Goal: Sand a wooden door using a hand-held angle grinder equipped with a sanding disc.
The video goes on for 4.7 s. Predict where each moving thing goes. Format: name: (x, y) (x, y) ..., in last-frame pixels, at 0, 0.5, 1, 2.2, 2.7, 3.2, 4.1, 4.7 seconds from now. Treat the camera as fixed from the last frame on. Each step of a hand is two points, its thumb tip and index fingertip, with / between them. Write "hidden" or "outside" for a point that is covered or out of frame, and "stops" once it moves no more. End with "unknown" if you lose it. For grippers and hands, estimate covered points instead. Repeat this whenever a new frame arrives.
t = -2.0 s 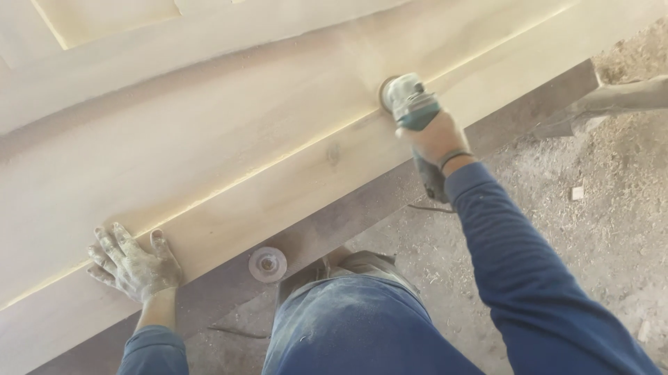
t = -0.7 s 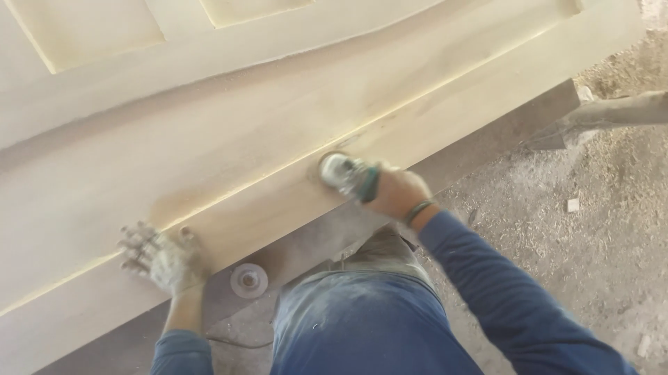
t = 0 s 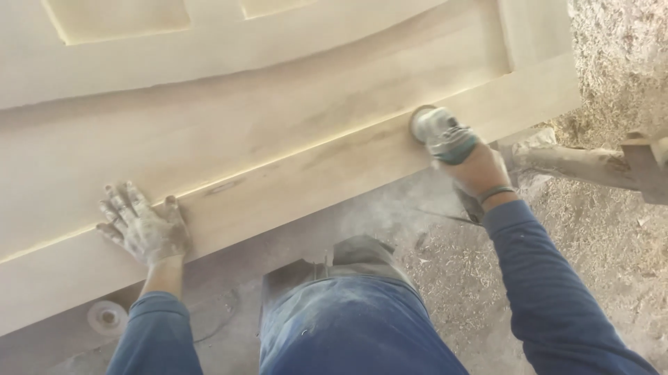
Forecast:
teal angle grinder with sanding disc: (455, 149) (445, 143) (314, 189) (459, 147) (360, 200) (460, 161) (396, 169) (403, 192)
left hand: (170, 196)/(124, 182) (177, 194)/(131, 179) (170, 196)/(127, 180) (160, 190)/(115, 178) stops
right hand: (434, 162)/(449, 150) (428, 156)/(437, 149) (309, 204)/(329, 183) (442, 154)/(455, 152) (358, 215)/(373, 196) (447, 177)/(467, 164) (386, 180)/(401, 174) (398, 203)/(413, 188)

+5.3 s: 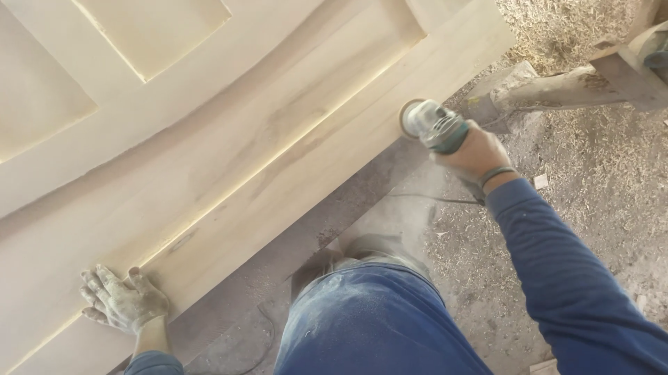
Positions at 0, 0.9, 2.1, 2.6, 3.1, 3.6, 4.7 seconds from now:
teal angle grinder with sanding disc: (449, 138) (340, 192) (441, 133) (422, 149) (392, 165) (444, 116) (450, 121)
left hand: (133, 267)/(96, 268) (138, 267)/(97, 268) (154, 252)/(117, 261) (150, 249)/(114, 260) (153, 253)/(116, 260) (154, 251)/(119, 261) (154, 258)/(117, 266)
right hand: (436, 157)/(457, 138) (341, 203)/(358, 183) (426, 145)/(449, 138) (408, 160)/(426, 148) (388, 181)/(404, 165) (427, 127)/(446, 120) (431, 128)/(445, 125)

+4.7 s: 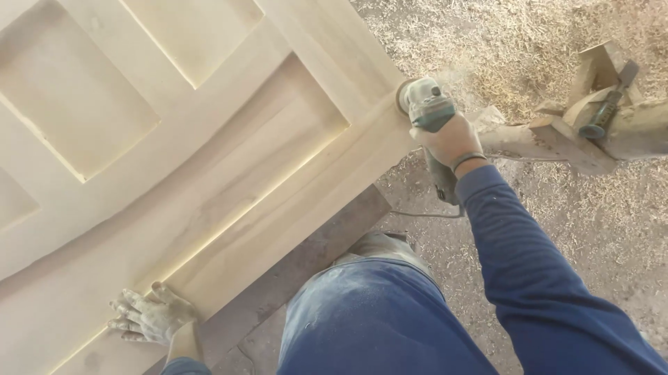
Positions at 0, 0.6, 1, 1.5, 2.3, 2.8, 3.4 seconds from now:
teal angle grinder with sanding disc: (435, 123) (331, 199) (322, 239) (443, 134) (328, 229) (223, 271) (363, 165)
left hand: (156, 283)/(124, 292) (168, 282)/(136, 291) (187, 282)/(146, 285) (282, 245)/(250, 221) (215, 283)/(182, 266) (138, 332)/(99, 336) (234, 269)/(190, 257)
right hand: (416, 132)/(432, 126) (325, 215)/(347, 196) (330, 256)/(340, 233) (428, 147)/(447, 140) (324, 246)/(345, 224) (234, 287)/(240, 259) (347, 187)/(371, 163)

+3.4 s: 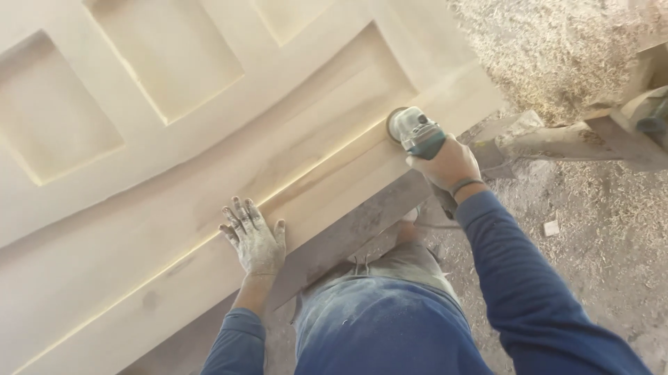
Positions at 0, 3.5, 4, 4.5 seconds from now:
teal angle grinder with sanding disc: (428, 146) hidden hidden outside
black power cord: hidden (114, 220) (232, 230) (155, 268)
left hand: (281, 223)/(244, 201) outside/(27, 166) (146, 168)/(177, 189) (103, 217)/(119, 236)

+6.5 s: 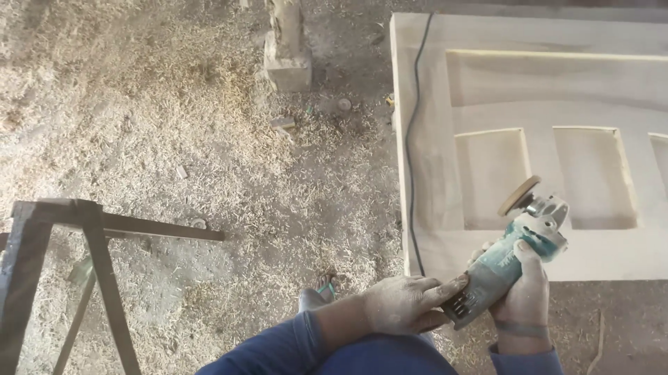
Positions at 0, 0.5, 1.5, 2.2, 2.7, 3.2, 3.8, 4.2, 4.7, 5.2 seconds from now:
teal angle grinder with sanding disc: (503, 262) (500, 235) outside (493, 367) outside outside outside outside outside outside
black power cord: (408, 151) (408, 151) (365, 186) (275, 131) (253, 192) (528, 318) (459, 270) (409, 311) stops
yellow extension socket: hidden hidden hidden (289, 74) (270, 166) (372, 200) (372, 203) (334, 234) (336, 274) (336, 274)
left hand: (443, 329)/(463, 275) (428, 264)/(437, 242) (358, 70)/(358, 56) outside (331, 33)/(325, 31) outside (485, 234)/(492, 218) (360, 259)/(367, 239) outside outside
right hand: (521, 244)/(502, 238) (516, 209)/(491, 204) outside/(534, 367) (493, 358)/(495, 345) unknown

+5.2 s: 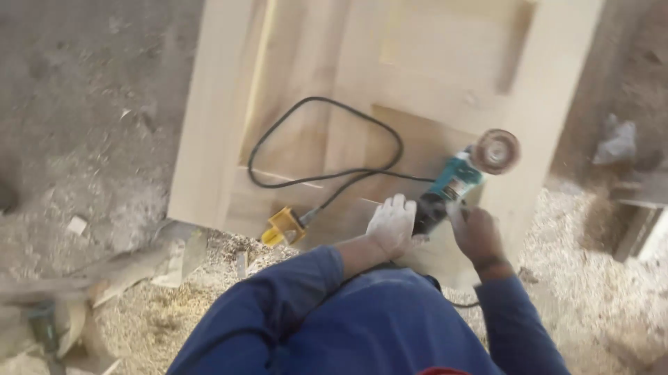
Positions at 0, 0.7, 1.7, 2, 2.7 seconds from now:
teal angle grinder with sanding disc: (456, 182) (411, 154) (411, 154) (411, 154) (432, 198)
black power cord: (350, 172) (304, 152) (291, 159) (312, 155) (312, 155)
yellow extension socket: (284, 227) (240, 217) (227, 223) (233, 222) (266, 199)
left hand: (422, 242)/(404, 214) (249, 244)/(208, 204) (247, 248)/(210, 202) (300, 244)/(253, 205) (446, 241)/(443, 209)
right hand: (448, 207)/(454, 223) (265, 208)/(264, 201) (257, 215)/(257, 211) (359, 203)/(357, 181) (552, 277)/(537, 255)

